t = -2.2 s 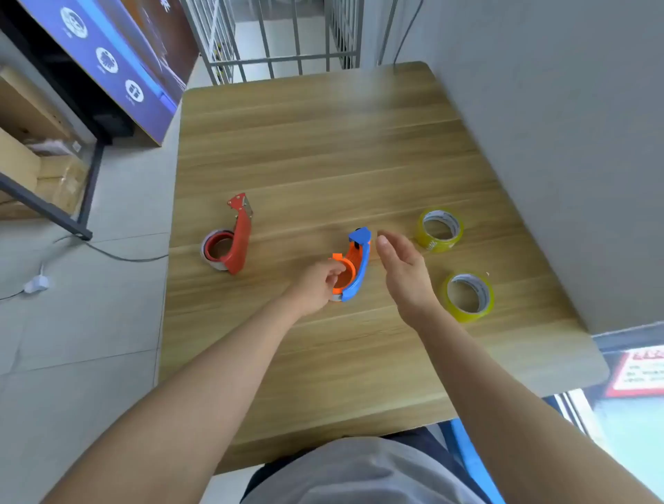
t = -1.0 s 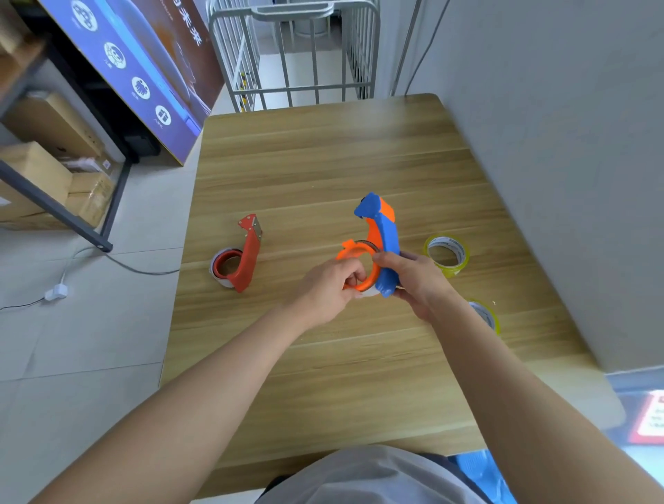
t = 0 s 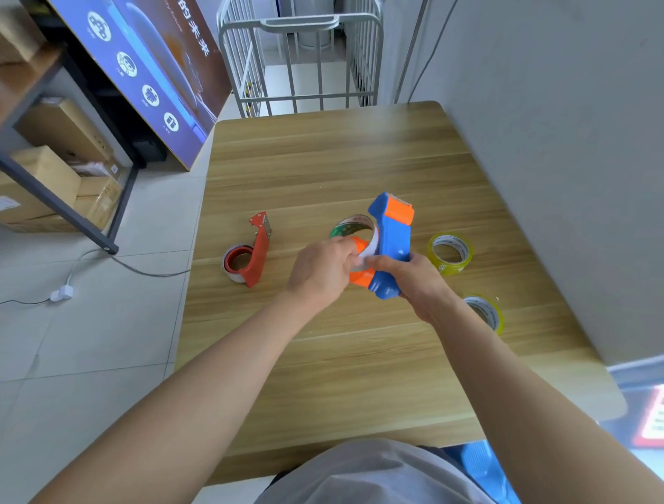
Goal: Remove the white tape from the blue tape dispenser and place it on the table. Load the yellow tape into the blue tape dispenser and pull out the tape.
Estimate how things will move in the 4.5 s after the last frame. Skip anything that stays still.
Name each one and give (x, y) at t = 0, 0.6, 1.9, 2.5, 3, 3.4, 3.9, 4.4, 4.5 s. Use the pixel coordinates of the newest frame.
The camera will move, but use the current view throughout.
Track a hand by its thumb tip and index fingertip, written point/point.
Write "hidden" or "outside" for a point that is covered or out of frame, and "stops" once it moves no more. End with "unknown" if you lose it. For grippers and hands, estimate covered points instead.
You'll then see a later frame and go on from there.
blue and orange tape dispenser: (390, 246) (393, 262) (572, 312) (579, 306) (475, 236) (416, 207) (402, 200) (365, 213) (363, 213)
white tape roll with green core: (355, 237) (311, 289) (311, 306) stops
yellow tape roll: (482, 315) (482, 315) (483, 317) (474, 300) (390, 232) (337, 219) (328, 214) (317, 246) (316, 245)
left hand: (356, 253)/(349, 261) (309, 301)/(303, 311) (467, 334)/(483, 328) (463, 311)/(461, 317) (384, 217)/(390, 223) (329, 194)/(335, 204) (329, 233)/(330, 199) (297, 221)/(329, 211) (295, 220)/(323, 203)
right hand: (364, 261)/(374, 263) (372, 273)/(384, 276) (541, 312)/(546, 321) (549, 307)/(552, 316) (452, 245)/(457, 249) (394, 219)/(403, 224) (379, 217)/(393, 216) (344, 236)/(359, 230) (341, 237)/(355, 229)

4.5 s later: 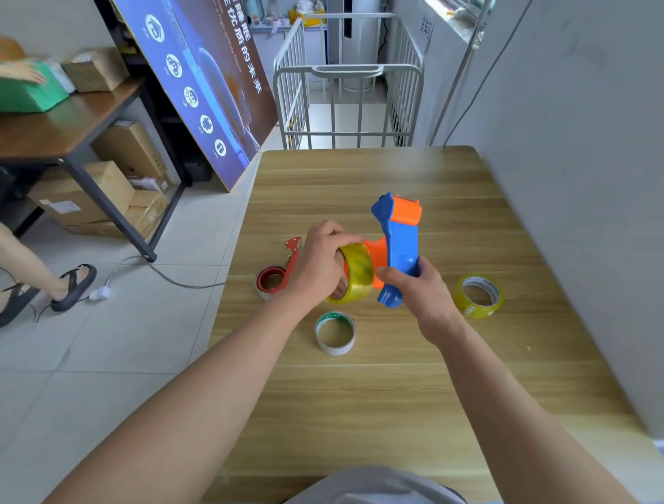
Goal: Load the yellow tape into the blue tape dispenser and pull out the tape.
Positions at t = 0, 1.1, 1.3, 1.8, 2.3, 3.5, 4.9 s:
blue and orange tape dispenser: (398, 247) (393, 242) (390, 245) (381, 244) (387, 245) (388, 247) (351, 299)
yellow tape roll: (352, 273) (347, 254) (345, 259) (342, 261) (350, 259) (357, 263) (346, 269)
left hand: (333, 248)/(361, 234) (332, 229)/(326, 223) (333, 233)/(333, 226) (332, 230)/(334, 230) (356, 239)/(348, 246) (364, 234)/(373, 252) (349, 260)/(356, 253)
right hand: (376, 268)/(389, 261) (372, 262)/(383, 256) (368, 267)/(380, 259) (360, 268)/(375, 259) (363, 267)/(378, 259) (364, 257)/(353, 246) (357, 338)/(346, 313)

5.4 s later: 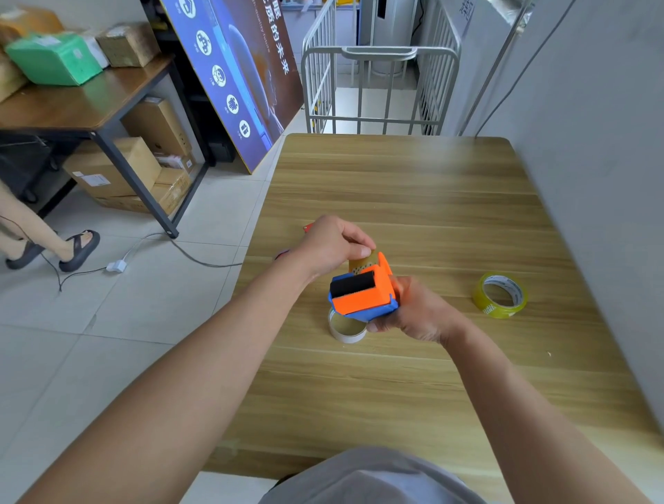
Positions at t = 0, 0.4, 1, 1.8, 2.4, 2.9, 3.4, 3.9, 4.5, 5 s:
blue and orange tape dispenser: (364, 292) (365, 290) (367, 285) (368, 286) (369, 294) (376, 297) (383, 294) (383, 286) (376, 286) (377, 290)
left hand: (367, 251)/(374, 246) (367, 246)/(377, 240) (373, 239)/(376, 237) (356, 246)/(363, 232) (356, 255)/(365, 229) (359, 250)/(366, 229) (360, 243)/(366, 222) (346, 233)/(346, 216) (350, 225)/(355, 209) (335, 233)/(333, 215)
right hand: (372, 331)/(360, 297) (372, 325)/(364, 298) (374, 323)/(362, 292) (372, 327)/(360, 301) (370, 337)/(362, 312) (373, 335)/(365, 319) (381, 329)/(374, 320) (377, 312)/(374, 314) (368, 309)/(364, 308) (372, 313)/(369, 317)

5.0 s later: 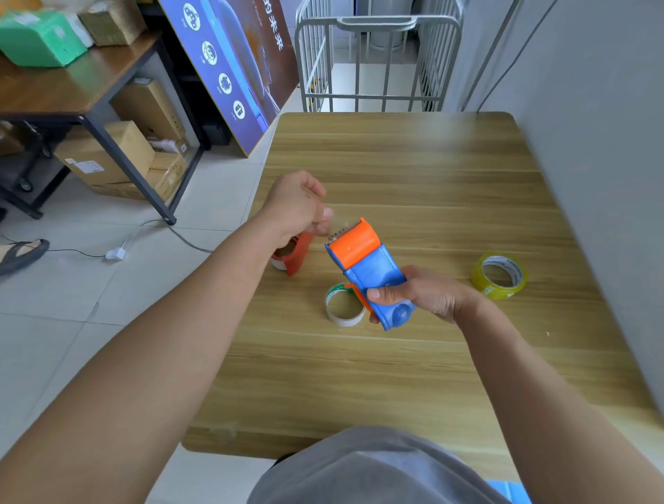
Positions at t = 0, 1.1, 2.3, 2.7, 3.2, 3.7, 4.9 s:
blue and orange tape dispenser: (370, 273) (372, 287) (372, 273) (372, 269) (375, 267) (376, 249) (389, 279)
yellow tape roll: hidden hidden hidden hidden (390, 315) (378, 296) hidden
left hand: (327, 215)/(324, 197) (321, 189)/(321, 168) (339, 190)/(350, 164) (334, 196)/(341, 168) (358, 229)/(371, 199) (355, 255)/(373, 226) (365, 277)/(373, 256)
right hand: (365, 297)/(363, 301) (361, 303)/(366, 316) (357, 284)/(365, 298) (351, 278)/(362, 288) (348, 268)/(355, 275) (379, 215)/(351, 233) (376, 278)/(393, 299)

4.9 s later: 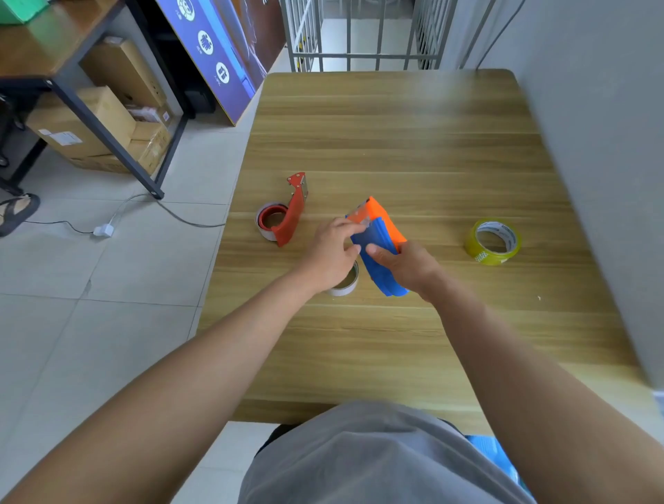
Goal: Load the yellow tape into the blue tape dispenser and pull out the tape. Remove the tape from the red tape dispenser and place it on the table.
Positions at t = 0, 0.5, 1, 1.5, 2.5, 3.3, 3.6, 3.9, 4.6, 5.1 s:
blue and orange tape dispenser: (381, 245) (419, 273) (418, 296) (419, 296) (422, 301) stops
yellow tape roll: hidden (448, 279) (446, 293) (448, 294) hidden (446, 295) stops
red tape dispenser: (292, 210) (292, 210) (292, 210) (292, 210) (292, 210) (293, 203) (293, 203) (293, 197) (372, 168) (390, 194)
whitish tape roll: (273, 220) (273, 220) (273, 220) (273, 220) (273, 220) (272, 214) (272, 214) (274, 209) (343, 182) (348, 204)
left hand: (356, 245)/(364, 223) (380, 293)/(382, 270) (390, 327)/(384, 299) (386, 326)/(376, 306) (366, 236)/(380, 215) (287, 231)/(280, 218) (285, 230)/(283, 228) (288, 221)/(291, 223) (351, 208)/(368, 198) (346, 232)/(348, 226)
right hand: (368, 245)/(385, 267) (403, 299)/(419, 293) (407, 326)/(426, 299) (405, 318)/(428, 296) (403, 207)/(413, 206) (344, 214)/(352, 212) (317, 213)/(328, 209) (320, 203)/(331, 206) (349, 174)/(353, 181) (368, 204)/(366, 207)

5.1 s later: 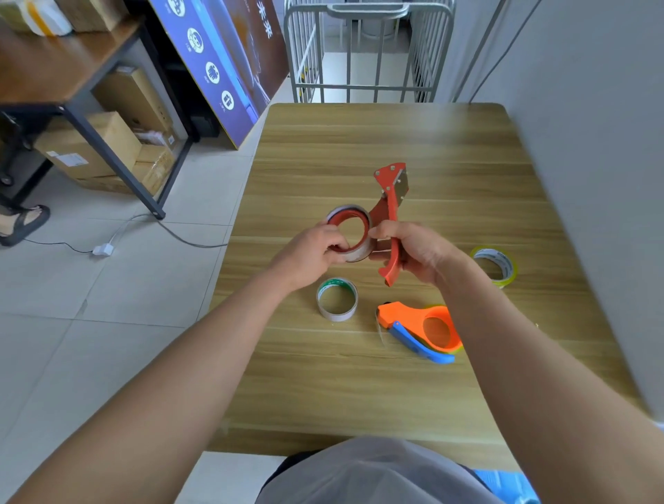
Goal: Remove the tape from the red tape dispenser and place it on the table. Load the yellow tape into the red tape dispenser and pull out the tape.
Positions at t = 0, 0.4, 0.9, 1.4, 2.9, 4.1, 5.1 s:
red tape dispenser: (389, 223) (395, 240) (394, 256) (380, 251) (585, 301) (519, 223) (417, 180)
whitish tape roll: (349, 233) (352, 242) (310, 228) (286, 321) hidden hidden (284, 325)
yellow tape roll: (491, 267) (491, 267) (491, 267) (491, 267) (490, 268) (433, 207) (343, 186)
left hand: (346, 260)/(348, 253) (360, 249)/(349, 253) (313, 218)/(307, 227) (296, 333)/(287, 339) (477, 279)/(481, 273) (441, 189)/(445, 195) (347, 212)/(343, 181)
right hand: (367, 234)/(365, 236) (373, 231)/(365, 244) (366, 253)/(380, 263) (355, 246)/(362, 258) (558, 289)/(560, 299) (498, 215)/(498, 223) (390, 178)/(404, 178)

